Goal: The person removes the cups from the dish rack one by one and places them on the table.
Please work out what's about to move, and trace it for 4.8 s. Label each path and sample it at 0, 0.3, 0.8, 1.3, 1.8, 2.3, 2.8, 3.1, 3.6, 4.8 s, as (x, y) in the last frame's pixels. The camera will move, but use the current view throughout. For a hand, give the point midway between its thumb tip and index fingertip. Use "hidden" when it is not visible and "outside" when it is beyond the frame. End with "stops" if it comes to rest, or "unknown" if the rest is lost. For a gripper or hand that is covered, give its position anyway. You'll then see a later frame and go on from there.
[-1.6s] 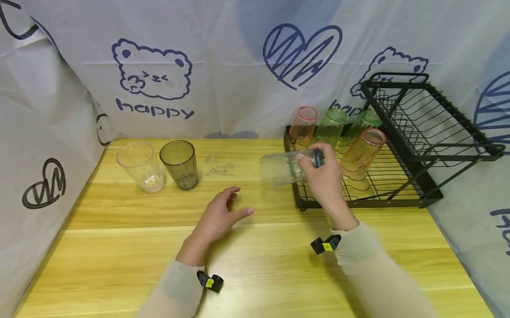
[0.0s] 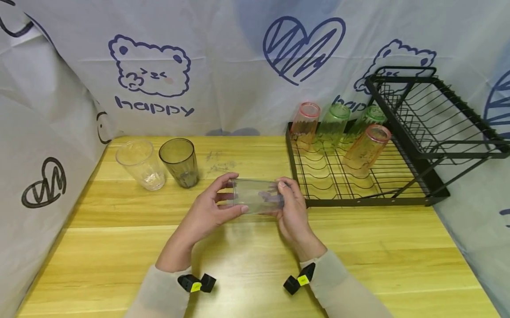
blue-gray translucent cup: (257, 196) (254, 195) (241, 189) (235, 183) (232, 172) (221, 165) stops
left hand: (242, 189) (240, 185) (232, 174) (231, 171) (235, 160) (230, 153) (229, 151) stops
right hand: (275, 181) (269, 180) (256, 179) (252, 181) (243, 182) (239, 185) (244, 200) (246, 208) (249, 219) (251, 225)

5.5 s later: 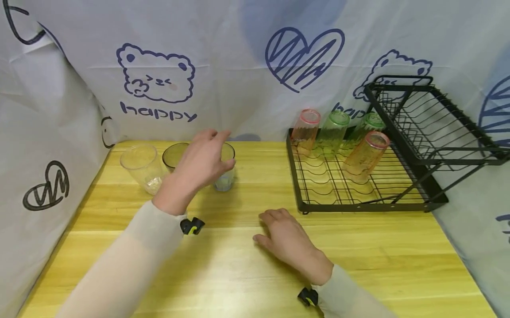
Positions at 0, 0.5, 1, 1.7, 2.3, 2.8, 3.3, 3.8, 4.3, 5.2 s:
orange-pink translucent cup: (367, 155) (367, 155) (367, 155) (362, 158) (362, 159) (359, 160) (351, 156) (328, 154) (306, 165) (269, 199)
left hand: (232, 149) (243, 195) (252, 219) (252, 226) (252, 225) (252, 226) (252, 225) (252, 218) (249, 205) (248, 194)
right hand: (257, 221) (292, 187) (305, 175) (352, 135) (357, 133) (353, 137) (346, 141) (333, 141) (314, 151) (283, 182)

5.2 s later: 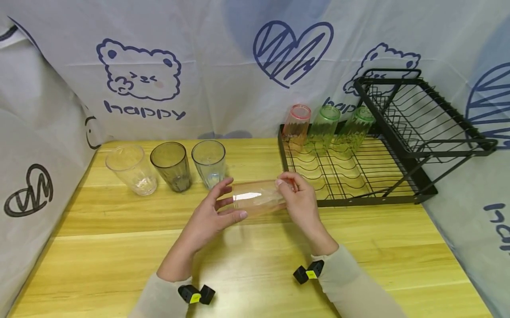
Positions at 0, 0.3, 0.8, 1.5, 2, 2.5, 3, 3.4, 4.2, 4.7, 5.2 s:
orange-pink translucent cup: (260, 197) (259, 198) (253, 201) (249, 204) (248, 201) (249, 194) (252, 166) stops
left hand: (239, 193) (240, 192) (238, 193) (238, 191) (240, 187) (245, 179) (254, 154) (259, 150) stops
right hand: (275, 179) (273, 181) (268, 185) (262, 191) (261, 191) (262, 188) (264, 196) (262, 202) (256, 211) stops

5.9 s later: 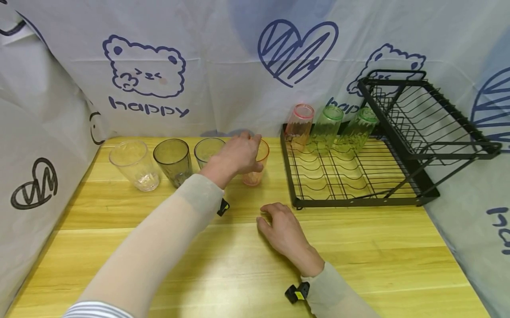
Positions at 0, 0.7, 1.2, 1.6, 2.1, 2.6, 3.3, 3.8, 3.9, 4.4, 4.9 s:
right hand: (258, 211) (259, 211) (259, 210) (268, 199) (295, 156) (299, 142) (303, 116) (297, 110) (295, 110) (292, 115) (291, 121)

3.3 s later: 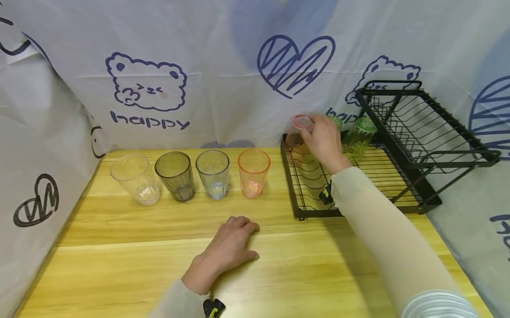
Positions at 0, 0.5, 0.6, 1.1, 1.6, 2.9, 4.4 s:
orange-pink translucent cup: (298, 134) (296, 134) (296, 134) (297, 135) (296, 137) (302, 141) (297, 174)
left hand: (257, 237) (258, 238) (258, 239) (260, 243) (260, 242) (260, 241) (257, 223)
right hand: (302, 126) (296, 119) (295, 120) (291, 125) (291, 130) (302, 125) (304, 157)

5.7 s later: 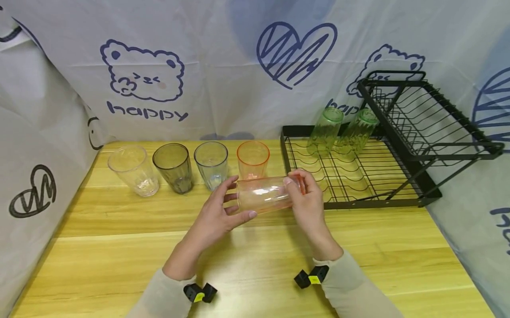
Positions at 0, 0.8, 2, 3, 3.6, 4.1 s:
orange-pink translucent cup: (268, 195) (261, 202) (253, 205) (169, 207) (127, 207) (122, 205)
left hand: (246, 192) (247, 194) (245, 198) (171, 196) (131, 194) (125, 192)
right hand: (284, 176) (276, 184) (263, 188) (263, 197) (259, 206) (259, 207)

